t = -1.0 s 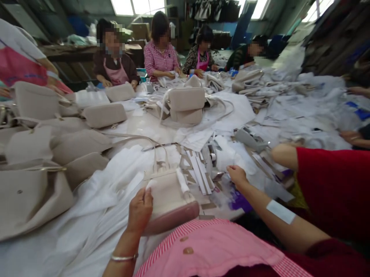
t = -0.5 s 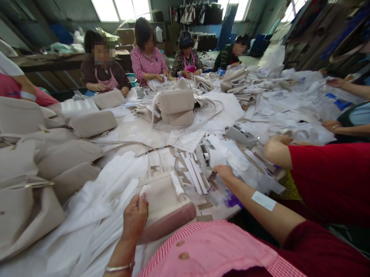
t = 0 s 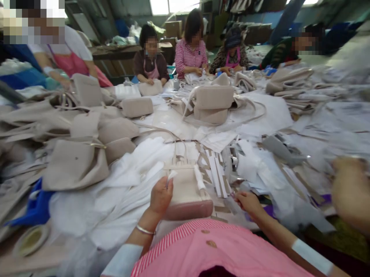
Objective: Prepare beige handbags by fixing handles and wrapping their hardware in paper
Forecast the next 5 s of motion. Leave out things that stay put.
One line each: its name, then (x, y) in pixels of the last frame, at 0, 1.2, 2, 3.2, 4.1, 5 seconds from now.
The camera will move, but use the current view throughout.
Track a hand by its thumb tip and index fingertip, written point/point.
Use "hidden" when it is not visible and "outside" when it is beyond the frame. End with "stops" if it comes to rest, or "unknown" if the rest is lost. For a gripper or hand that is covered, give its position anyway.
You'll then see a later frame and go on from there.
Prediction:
beige handbag: (186, 191) (183, 195) (179, 196) (182, 198) (182, 195) (188, 192)
small white wrapping paper: (171, 176) (179, 181) (163, 176) (170, 182) (171, 182) (169, 180)
left hand: (171, 179)/(172, 182) (176, 185)/(175, 183) (159, 176)/(166, 182) (166, 193)/(170, 200) unknown
right hand: (233, 191)/(236, 197) (180, 184)/(179, 188) (175, 173)/(175, 177) (169, 177)/(173, 181) (166, 189)/(169, 190) (241, 175)/(239, 177)

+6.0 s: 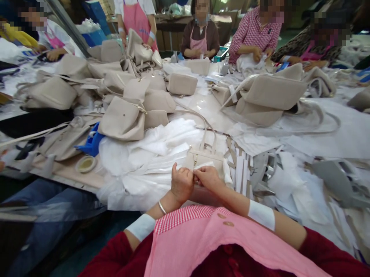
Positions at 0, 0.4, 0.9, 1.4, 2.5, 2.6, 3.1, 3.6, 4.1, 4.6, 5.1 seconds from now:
beige handbag: (208, 178) (208, 178) (208, 179) (209, 181) (203, 168) (204, 168) (222, 153) (224, 183) (221, 199) (218, 191) (211, 185)
small white wrapping paper: (202, 167) (202, 167) (196, 163) (191, 164) (181, 162) (181, 162) (181, 162) (181, 162) hidden hidden hidden
left hand: (194, 175)/(194, 177) (194, 175)/(195, 170) (191, 171)/(193, 172) (192, 170)/(194, 172) (182, 148)/(181, 150) (182, 146)/(181, 148) (195, 136)/(196, 141) (188, 131)/(198, 144) (178, 148)/(200, 154) (203, 162)/(207, 168) (207, 159)/(205, 163)
right hand: (194, 172)/(195, 178) (196, 174)/(195, 180) (195, 172)/(191, 174) (192, 170)/(195, 175) (203, 127)/(206, 129) (201, 125)/(204, 126) (200, 61)/(202, 59) unknown

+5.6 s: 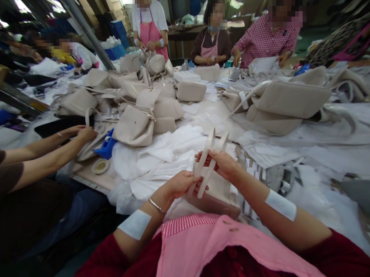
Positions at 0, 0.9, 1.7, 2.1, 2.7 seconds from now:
beige handbag: (215, 192) (210, 193) (198, 188) (199, 189) (203, 184)
left hand: (202, 176)/(205, 183) (204, 176)/(203, 185) (101, 167)/(97, 169) (126, 157)/(125, 163) (159, 144)/(160, 145)
right hand: (208, 148)/(202, 153) (200, 156)/(198, 156) (199, 159)/(200, 158) (201, 159)/(202, 158) (210, 162)/(209, 161)

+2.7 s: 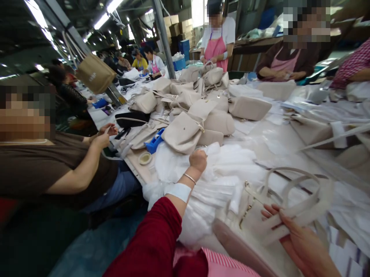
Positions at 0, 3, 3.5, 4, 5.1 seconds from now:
beige handbag: (257, 235) hidden outside outside outside
long white wrapping strip: (207, 154) hidden hidden hidden outside

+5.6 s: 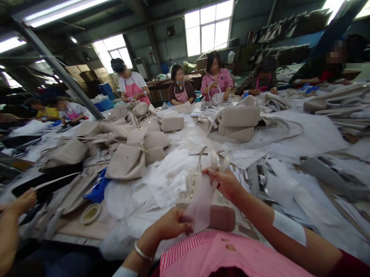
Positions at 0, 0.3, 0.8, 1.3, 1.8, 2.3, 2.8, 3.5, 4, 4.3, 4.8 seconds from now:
long white wrapping strip: (200, 205) (188, 213) (191, 214) (189, 207) (191, 200) (187, 213) (190, 210) (192, 214) (194, 207) (190, 210) (189, 202)
right hand: (208, 171)/(205, 172) (195, 180)/(191, 182) (194, 194)/(190, 193) (199, 188)/(196, 188) (213, 161)/(210, 160) (212, 161)/(209, 164) (208, 162)/(209, 167) (196, 180)/(204, 188) (193, 192)/(191, 192) (198, 182)/(201, 183) (200, 173)/(196, 181)

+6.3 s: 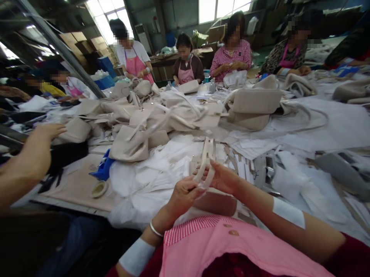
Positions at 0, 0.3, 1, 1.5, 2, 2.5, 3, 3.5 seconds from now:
beige handbag: (213, 194) (215, 193) (219, 200) (222, 201) (218, 195) (221, 195) (217, 191) (218, 195)
long white wrapping strip: (195, 194) (198, 192) (197, 199) (197, 207) (193, 204) (196, 205) (191, 196) (192, 202)
left hand: (204, 188)/(204, 194) (197, 183)/(193, 175) (196, 179)/(197, 179) (194, 175)/(194, 176) (194, 178)/(197, 183) (199, 171)/(200, 171) (198, 169)/(199, 169) (195, 170)/(194, 172)
right hand: (210, 159)/(201, 168) (207, 150)/(205, 152) (206, 160)/(194, 164) (204, 166)/(195, 169) (207, 153)/(198, 157) (212, 141)/(199, 146) (210, 143)/(197, 148) (205, 146)/(196, 148)

